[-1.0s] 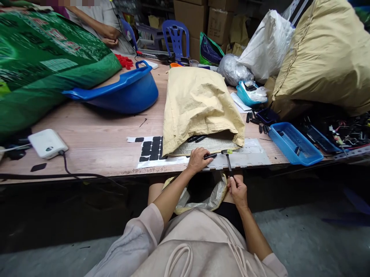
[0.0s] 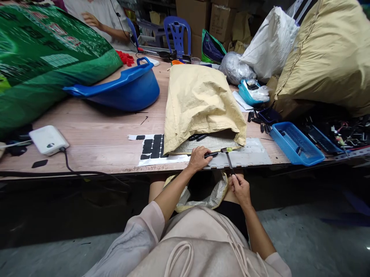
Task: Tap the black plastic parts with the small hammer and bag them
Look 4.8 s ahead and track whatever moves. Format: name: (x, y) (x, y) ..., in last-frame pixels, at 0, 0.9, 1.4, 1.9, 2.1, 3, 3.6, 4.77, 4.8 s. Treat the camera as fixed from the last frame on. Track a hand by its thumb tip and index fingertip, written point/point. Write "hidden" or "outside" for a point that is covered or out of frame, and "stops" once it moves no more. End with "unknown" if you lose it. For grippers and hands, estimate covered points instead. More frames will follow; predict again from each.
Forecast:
small hammer with black handle: (231, 168) (234, 168) (233, 168) (233, 167) (233, 168) (227, 167) (223, 170) (235, 168) (235, 168)
black plastic part: (210, 155) (217, 178) hidden hidden hidden hidden hidden hidden hidden
black plastic part: hidden hidden hidden (202, 137) (206, 141) (212, 155) (211, 154) (214, 150) (214, 150)
left hand: (211, 157)/(211, 155) (213, 177)/(215, 176) (203, 184)/(204, 183) (202, 140)/(201, 138) (204, 144)/(204, 142) (211, 157)/(212, 154) (212, 157)/(212, 154) (209, 153)/(211, 153) (209, 154)/(211, 154)
right hand: (232, 175)/(228, 176) (235, 174)/(229, 176) (235, 174)/(229, 176) (235, 174)/(229, 176) (235, 174)/(229, 176) (228, 178)/(225, 175) (224, 178)/(222, 175) (236, 174)/(231, 175) (236, 174)/(231, 175)

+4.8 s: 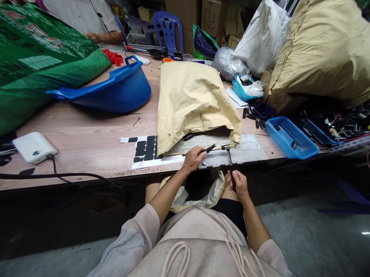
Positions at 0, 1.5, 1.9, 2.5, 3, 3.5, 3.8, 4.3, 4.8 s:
small hammer with black handle: (231, 165) (230, 166) (230, 166) (225, 164) (222, 166) (228, 164) stops
black plastic part: hidden (190, 136) (209, 152) (208, 152) (207, 152) (208, 150) (210, 147) (210, 148) (206, 185)
left hand: (205, 153)/(207, 152) (191, 140)/(188, 138) (208, 155)/(208, 152) (208, 154)/(208, 151) (208, 153)/(209, 151) (207, 153)/(208, 150) (204, 147)/(205, 152) (203, 146)/(202, 154) (203, 185)/(202, 187)
right hand: (233, 171)/(227, 173) (233, 171)/(227, 173) (232, 171)/(227, 173) (227, 174)/(225, 170) (224, 176)/(223, 171) (229, 172)/(226, 172) stops

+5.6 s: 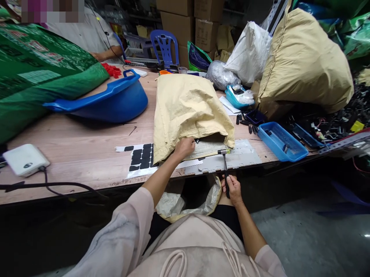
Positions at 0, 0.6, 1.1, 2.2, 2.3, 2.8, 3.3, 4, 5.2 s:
small hammer with black handle: (225, 171) (225, 171) (226, 171) (218, 171) (216, 171) (224, 170) stops
black plastic part: hidden hidden (202, 157) (201, 158) (201, 158) (202, 158) (202, 157) (201, 185) hidden
left hand: (192, 144)/(194, 145) (197, 137)/(195, 137) (203, 159)/(203, 157) (204, 161)/(201, 159) (204, 161)/(201, 159) (203, 160)/(201, 159) (199, 153)/(198, 160) (199, 179)/(202, 189) (193, 142)/(192, 140)
right hand: (227, 177)/(222, 177) (227, 177)/(221, 178) (227, 177)/(222, 177) (220, 181)/(218, 176) (218, 181)/(217, 176) (225, 177)/(221, 176) stops

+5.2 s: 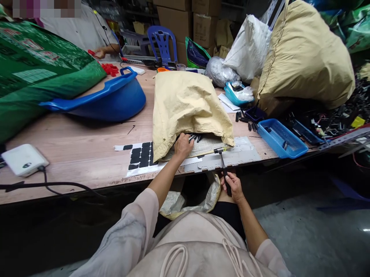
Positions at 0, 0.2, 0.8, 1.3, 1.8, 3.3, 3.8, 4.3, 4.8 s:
black plastic part: (191, 138) (192, 140) (204, 157) (204, 156) (204, 156) (206, 188) hidden hidden hidden
black plastic part: hidden hidden hidden hidden hidden (199, 138) (199, 138) (202, 141) (206, 156)
left hand: (192, 140)/(191, 137) (193, 143)/(191, 142) (204, 159)/(204, 156) (205, 159)/(204, 156) (205, 159)/(204, 156) (204, 189)/(205, 187) (206, 159)/(206, 158) (202, 145)/(201, 143) (206, 159)/(205, 157)
right hand: (226, 176)/(222, 173) (225, 176)/(221, 173) (225, 176)/(221, 174) (223, 179)/(222, 172) (219, 180)/(218, 173) (228, 175)/(224, 173) stops

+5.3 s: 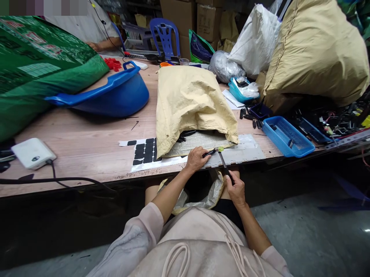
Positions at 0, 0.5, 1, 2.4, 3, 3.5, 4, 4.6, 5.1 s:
black plastic part: hidden hidden hidden hidden (191, 133) (209, 151) stops
left hand: (209, 155)/(209, 154) (208, 156)/(209, 153) (208, 159)/(210, 154) (200, 190)/(201, 186) (187, 137)/(187, 134) (206, 152)/(207, 150) (208, 155)/(209, 152) stops

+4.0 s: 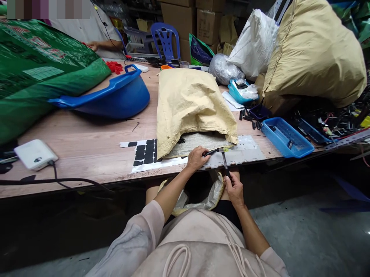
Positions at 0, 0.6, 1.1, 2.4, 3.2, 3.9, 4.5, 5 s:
black plastic part: hidden hidden hidden hidden (212, 132) (210, 154) stops
left hand: (208, 156)/(208, 153) (208, 156)/(209, 153) (207, 156)/(209, 153) (200, 187)/(201, 184) (213, 133)/(211, 133) (209, 156)/(209, 154) stops

